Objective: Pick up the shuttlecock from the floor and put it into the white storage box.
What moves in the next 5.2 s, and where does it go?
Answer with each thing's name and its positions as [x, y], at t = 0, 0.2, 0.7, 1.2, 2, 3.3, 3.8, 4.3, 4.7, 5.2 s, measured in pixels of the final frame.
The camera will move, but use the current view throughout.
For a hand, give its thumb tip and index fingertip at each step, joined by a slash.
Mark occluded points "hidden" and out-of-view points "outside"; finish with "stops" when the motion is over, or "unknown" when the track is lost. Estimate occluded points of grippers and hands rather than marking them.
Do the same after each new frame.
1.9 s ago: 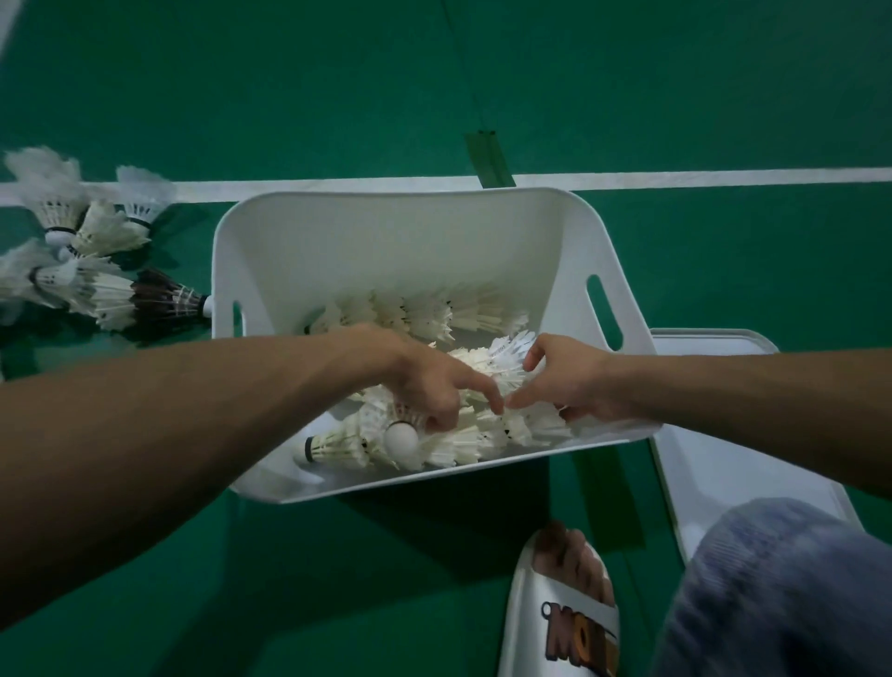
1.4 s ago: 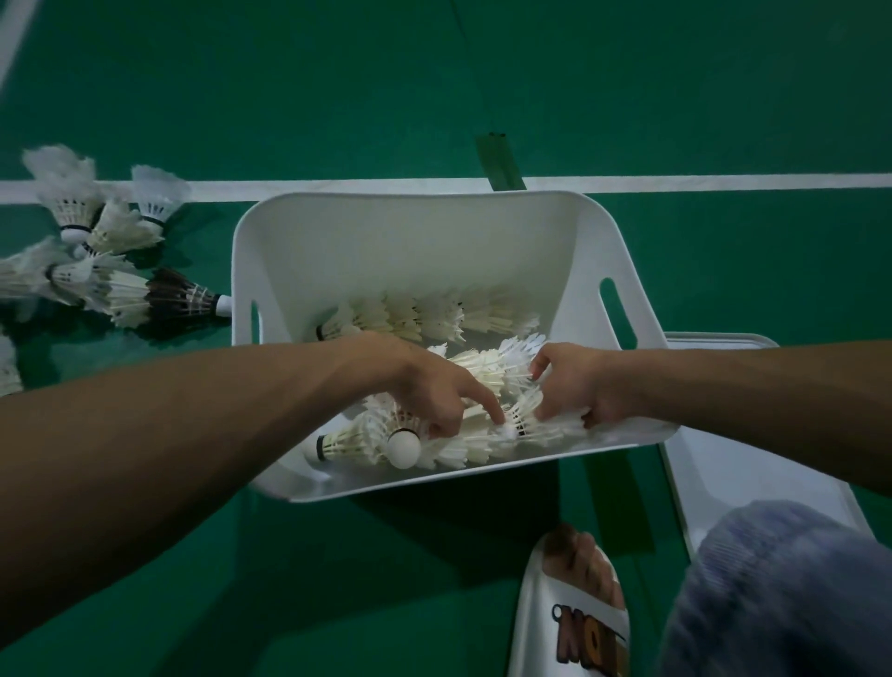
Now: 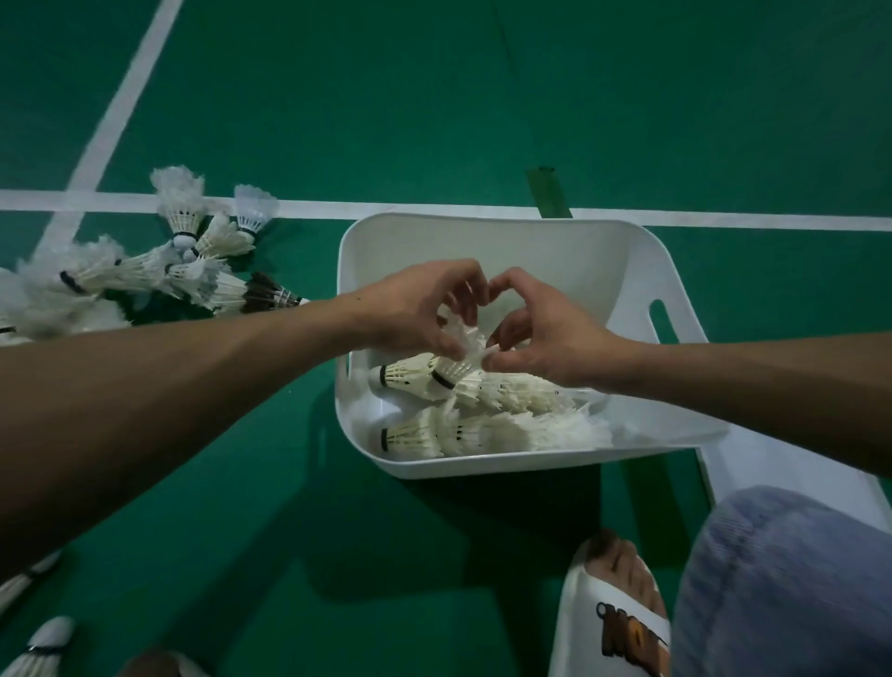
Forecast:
white feather shuttlecock: [457, 359] [477, 362] [401, 399] [401, 393] hidden hidden hidden hidden hidden hidden
white feather shuttlecock: [40, 653] [40, 653] [40, 653] [40, 653] [40, 653] outside [48, 675] [92, 524] [155, 383] [379, 267]
white feather shuttlecock: hidden hidden hidden outside outside outside outside outside [18, 475] [263, 308]
white feather shuttlecock: [22, 581] [22, 581] [22, 581] [22, 581] [22, 581] [22, 581] [43, 609] [62, 495] [101, 357] [287, 221]
left hand: [469, 357]/[484, 305] [471, 331]/[482, 282] [386, 281]/[390, 249] [295, 349]/[291, 321] [127, 471]/[111, 424] outside outside outside [37, 460]/[23, 340] [267, 306]/[265, 182]
right hand: [478, 365]/[483, 302] [481, 356]/[479, 298] [402, 393]/[408, 358] [383, 401]/[392, 354] [73, 502]/[81, 476] outside/[39, 660] outside [97, 529]/[51, 528] [157, 409]/[147, 386] [376, 299]/[395, 279]

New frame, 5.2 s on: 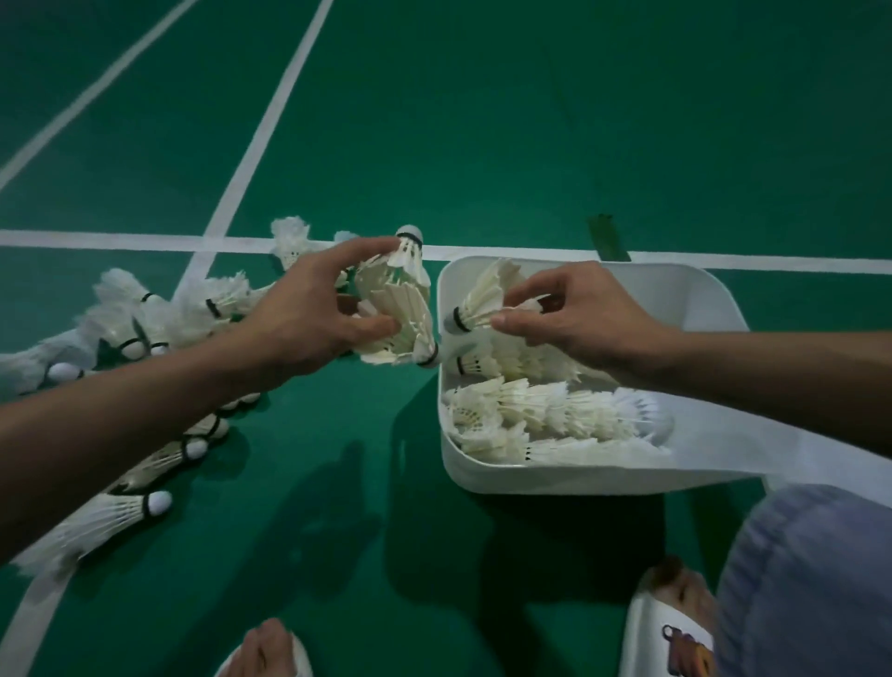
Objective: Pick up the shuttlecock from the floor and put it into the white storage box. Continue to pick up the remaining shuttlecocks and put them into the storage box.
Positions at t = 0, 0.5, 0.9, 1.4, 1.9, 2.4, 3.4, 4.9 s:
white feather shuttlecock: [485, 300] [493, 391] [478, 400] [496, 411] [496, 411] [496, 411] [496, 411] hidden
white feather shuttlecock: [400, 328] [443, 317] [445, 322] [499, 307] [537, 325] [527, 383] [532, 408] hidden
white feather shuttlecock: [400, 262] [436, 261] [439, 263] [497, 249] [518, 268] [515, 281] [570, 349] [539, 411]
left hand: [400, 327]/[406, 234] [437, 314]/[447, 237] [436, 318]/[447, 242] [496, 303]/[509, 226] [544, 292]/[532, 242] [534, 287]/[527, 255] [564, 310]/[571, 336] [478, 345]/[480, 299]
right hand: [485, 324]/[494, 310] [500, 393]/[500, 391] [492, 407]/[502, 412] [531, 370]/[561, 352] [551, 352]/[558, 343] [528, 396]/[533, 393] [565, 381]/[567, 345] [528, 356]/[544, 331]

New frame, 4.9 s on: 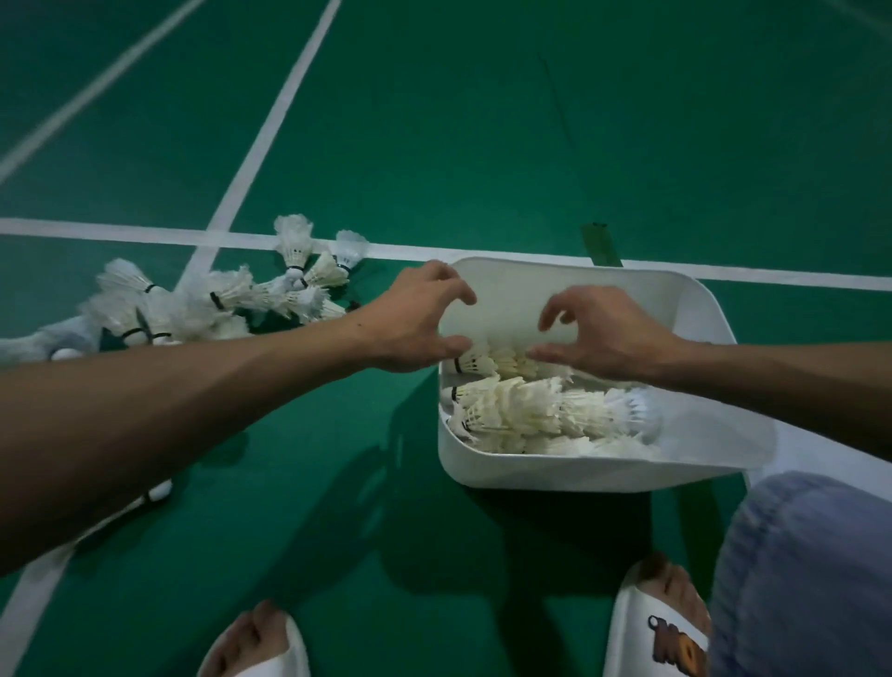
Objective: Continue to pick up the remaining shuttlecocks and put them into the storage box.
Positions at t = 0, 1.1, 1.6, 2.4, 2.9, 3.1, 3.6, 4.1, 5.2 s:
white feather shuttlecock: hidden [172, 396] [198, 401] [263, 348] [452, 275] [529, 292] [596, 400] [566, 398] [564, 405]
white feather shuttlecock: hidden [124, 409] [135, 422] [188, 372] [368, 268] [436, 279] [522, 307] [540, 313] [630, 376]
white feather shuttlecock: hidden [115, 372] [122, 380] [188, 329] [358, 213] [428, 218] [521, 257] [543, 261] [551, 297]
left hand: [473, 340]/[475, 296] [145, 431]/[113, 391] [145, 416]/[123, 362] [180, 364]/[184, 330] [364, 287]/[355, 199] [437, 293]/[430, 202] [522, 314]/[527, 242] [543, 322]/[551, 253] [563, 323]/[561, 282]
right hand: [520, 352]/[536, 328] [173, 422]/[154, 371] [206, 405]/[180, 377] [264, 333]/[253, 322] [464, 269]/[464, 233] [550, 298]/[545, 256] [607, 398]/[601, 372] [559, 408]/[560, 381] [622, 399]/[625, 371]

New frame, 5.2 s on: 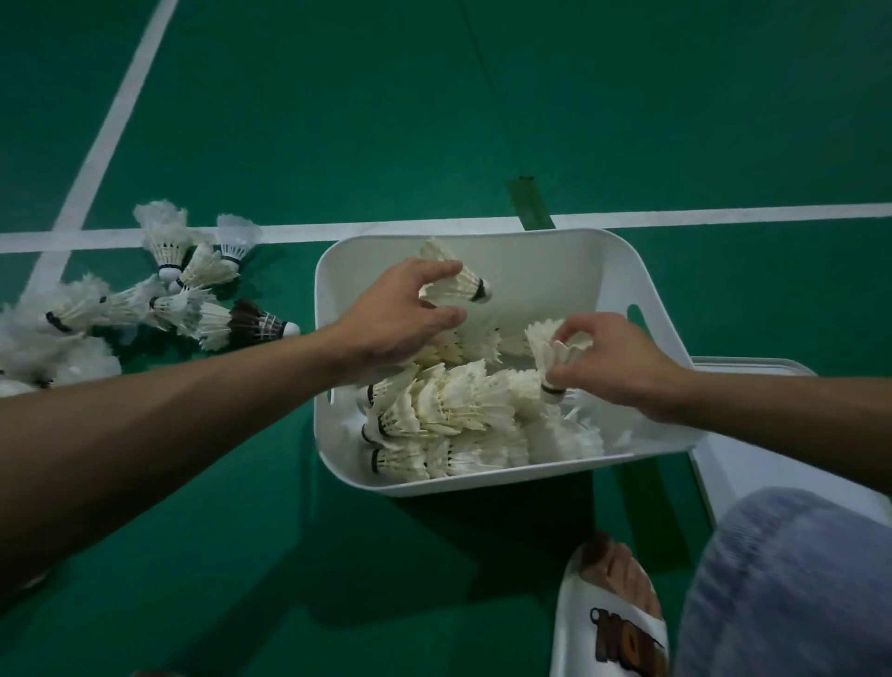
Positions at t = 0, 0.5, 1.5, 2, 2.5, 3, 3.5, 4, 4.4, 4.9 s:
white feather shuttlecock: [555, 356] [536, 392] [512, 394] hidden hidden hidden hidden hidden hidden hidden
white feather shuttlecock: [453, 278] [437, 286] [465, 341] [554, 328] [569, 359] [534, 391] [536, 395] hidden hidden hidden
left hand: [468, 309]/[465, 258] [452, 319]/[452, 269] [484, 336]/[465, 318] [530, 372]/[525, 296] [470, 423]/[517, 373] [430, 432]/[518, 376] [461, 422]/[502, 347] [265, 312]/[244, 250] [70, 408]/[40, 370] [36, 494]/[4, 434]
right hand: [548, 383]/[550, 350] [512, 381]/[537, 405] [542, 360]/[554, 353] [567, 341]/[567, 296] [574, 360]/[571, 314] [538, 408]/[526, 376] [533, 390]/[544, 356] [301, 335]/[302, 273] [135, 419]/[133, 368] [76, 441]/[37, 368]

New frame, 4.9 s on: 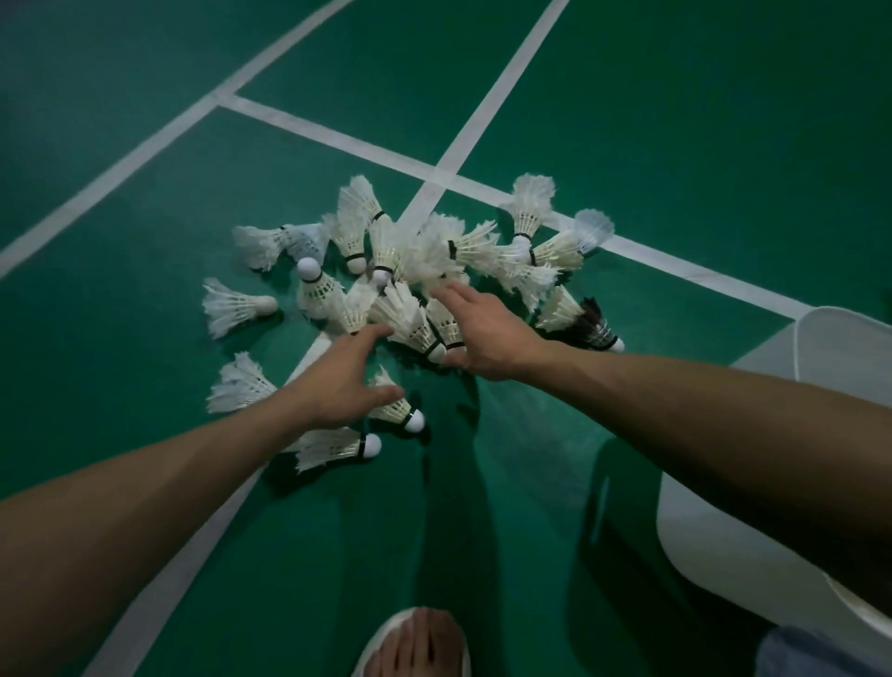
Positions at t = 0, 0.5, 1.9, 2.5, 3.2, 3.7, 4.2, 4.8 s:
white feather shuttlecock: [449, 329] [475, 358] [547, 391] [579, 390] [644, 359] outside outside outside
white feather shuttlecock: [410, 321] [416, 329] [476, 391] [483, 397] [579, 348] outside outside outside
white feather shuttlecock: hidden hidden hidden hidden [549, 342] outside outside outside
frayed white shuttlecock: [394, 405] [408, 401] [435, 433] [439, 434] [470, 476] stops
left hand: [403, 390]/[392, 326] [410, 387]/[420, 304] [468, 406]/[484, 341] [483, 395]/[499, 344] [575, 374]/[590, 332] outside outside outside
right hand: [437, 360]/[433, 285] [480, 342]/[458, 310] [556, 384]/[539, 346] [586, 377]/[567, 336] [661, 329]/[642, 318] outside outside outside

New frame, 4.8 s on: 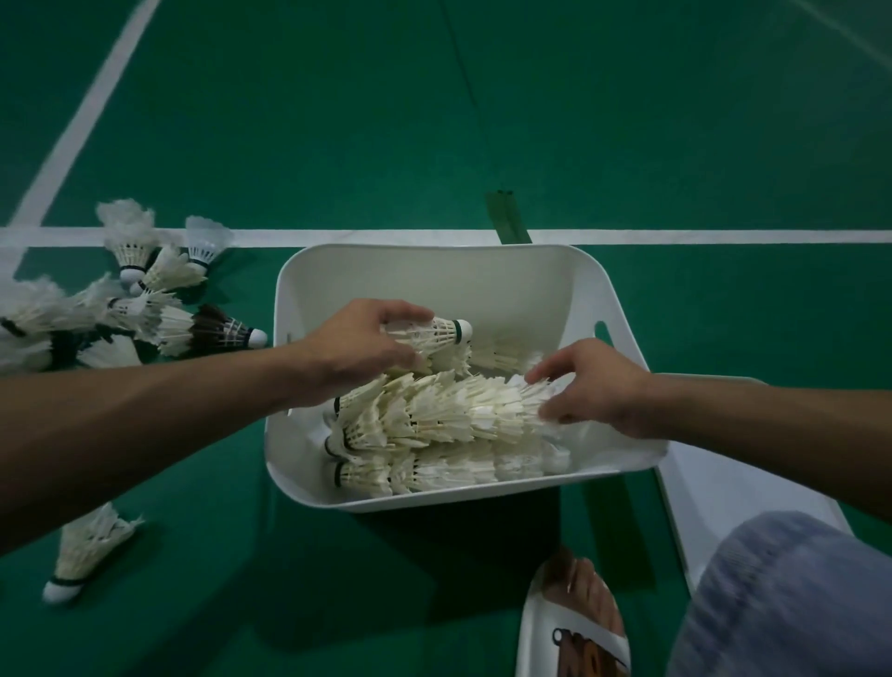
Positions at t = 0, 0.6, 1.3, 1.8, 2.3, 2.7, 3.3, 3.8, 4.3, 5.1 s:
white feather shuttlecock: [530, 402] [508, 389] [518, 394] hidden hidden hidden hidden hidden hidden hidden
white feather shuttlecock: [436, 335] [439, 333] [500, 339] [518, 338] [546, 326] [549, 348] [550, 362] [539, 397] [539, 396] hidden
white feather shuttlecock: [401, 338] [402, 335] [459, 336] [462, 325] [474, 389] [468, 405] [470, 395] [477, 364] [514, 362] [558, 330]
left hand: [419, 366]/[437, 317] [417, 362]/[439, 311] [464, 355]/[492, 319] [453, 340]/[480, 284] [470, 355]/[517, 330] [472, 378]/[545, 363] [459, 377]/[514, 338] [464, 353]/[484, 320] [506, 348]/[530, 322] [505, 455]/[542, 383]
right hand: [544, 418]/[527, 386] [521, 404]/[507, 366] [507, 365]/[510, 332] [522, 367]/[516, 300] [539, 356]/[541, 322] [538, 346]/[553, 352] [537, 348]/[545, 321] [547, 400]/[542, 396] [566, 363]/[552, 368] [545, 338]/[560, 301]

